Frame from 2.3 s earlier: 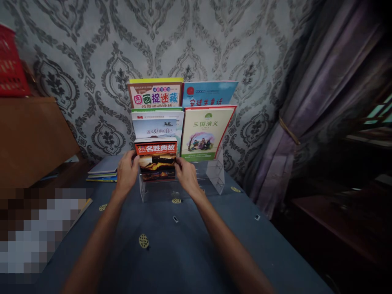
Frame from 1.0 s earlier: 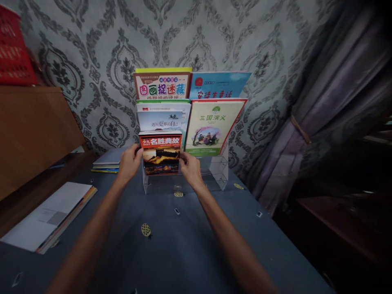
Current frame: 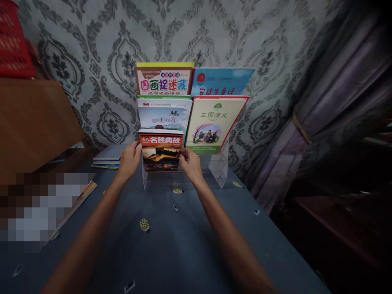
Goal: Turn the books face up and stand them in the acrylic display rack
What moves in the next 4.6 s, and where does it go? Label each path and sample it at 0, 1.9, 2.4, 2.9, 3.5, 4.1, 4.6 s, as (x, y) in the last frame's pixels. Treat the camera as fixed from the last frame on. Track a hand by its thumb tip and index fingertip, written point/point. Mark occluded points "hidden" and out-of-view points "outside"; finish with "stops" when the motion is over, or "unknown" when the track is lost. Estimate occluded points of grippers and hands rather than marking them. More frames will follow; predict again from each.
thin white booklet: (44, 212) (47, 209) (51, 214) (90, 226) (148, 244) (156, 240) (153, 243)
left hand: (140, 144)/(144, 147) (80, 196)/(71, 198) (87, 200)/(87, 201) unknown

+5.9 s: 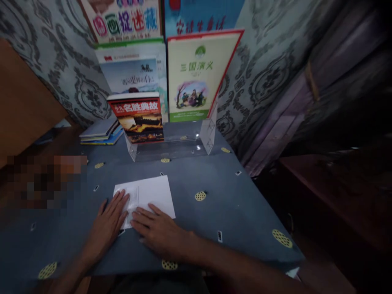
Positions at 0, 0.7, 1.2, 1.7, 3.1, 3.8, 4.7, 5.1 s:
thin white booklet: (144, 201) (147, 201) (143, 202) (141, 202) (125, 206) (139, 191) (146, 206) (147, 205)
left hand: (124, 212)/(129, 194) (130, 209)/(134, 195) (129, 210)/(134, 196) (126, 197)/(131, 186) (101, 192)/(108, 194) (116, 208)/(115, 216) (130, 202)/(122, 176) (131, 203)/(125, 177)
right hand: (138, 240)/(131, 223) (166, 226)/(159, 212) (142, 199)/(137, 187) (143, 197)/(136, 186) (121, 259)/(116, 212) (150, 169)/(148, 169) (121, 201)/(116, 196) (151, 179)/(145, 174)

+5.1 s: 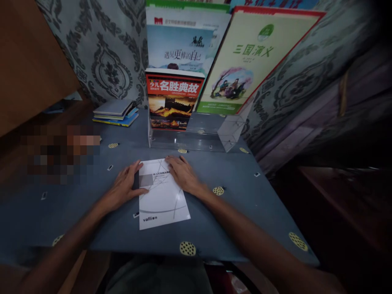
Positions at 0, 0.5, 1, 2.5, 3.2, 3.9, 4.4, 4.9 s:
thin white booklet: (162, 193) (161, 193) (162, 190) (161, 192) (161, 173) (148, 147) (148, 146) (149, 144)
left hand: (145, 188)/(141, 161) (172, 194)/(176, 176) (177, 248)/(191, 221) (140, 162)/(137, 156) (146, 161)/(147, 157) (133, 146)/(136, 139) (135, 153)/(136, 152) (135, 147)/(136, 149)
right hand: (168, 167)/(161, 161) (173, 161)/(165, 157) (167, 171)/(165, 158) (151, 224)/(139, 219) (172, 168)/(172, 157) (164, 150)/(160, 153) (164, 159)/(162, 162) (169, 153)/(163, 152)

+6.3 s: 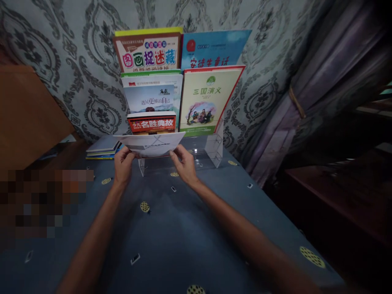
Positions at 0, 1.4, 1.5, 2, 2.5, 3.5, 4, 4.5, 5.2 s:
thin white booklet: (151, 145) (157, 153) stops
orange and black lion cover book: (49, 196) (49, 196) (49, 196) (49, 196) (49, 196) (49, 196) (49, 196) (49, 196) (51, 206)
left hand: (136, 153)/(137, 153) (139, 153)/(141, 154) (139, 152)/(141, 154) (139, 153)/(138, 152) (139, 153)/(138, 152) (138, 154)/(136, 148) (138, 154)/(136, 149) (108, 171)/(107, 163) (82, 198)/(70, 192)
right hand: (170, 151)/(167, 152) (174, 156)/(174, 159) (174, 156)/(173, 158) (173, 157)/(172, 155) (173, 158)/(172, 157) (170, 159)/(172, 156) (172, 156)/(176, 156) (171, 163)/(171, 163) (161, 187)/(161, 190)

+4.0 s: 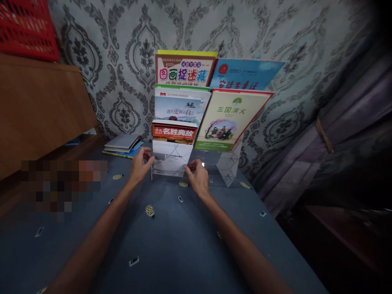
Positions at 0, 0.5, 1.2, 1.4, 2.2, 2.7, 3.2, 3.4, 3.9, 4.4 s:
orange and black lion cover book: (65, 182) (65, 182) (69, 189) (82, 193) (151, 222) (149, 220) (154, 222) (156, 220) (160, 223) (155, 221)
left hand: (153, 157)/(151, 152) (122, 167)/(121, 160) (93, 188)/(84, 179) (107, 193)/(99, 185) (157, 217)/(160, 207) (145, 220)/(142, 208) (143, 219)/(141, 208) (159, 215)/(161, 202) (177, 244)/(188, 236) (166, 234)/(171, 211)
right hand: (185, 166)/(188, 166) (183, 172)/(182, 172) (169, 193)/(168, 196) (166, 197)/(165, 200) (160, 208)/(153, 201) (164, 207)/(159, 203) (177, 202)/(171, 199) (180, 198)/(173, 195) (180, 196)/(173, 193) (179, 200)/(173, 197)

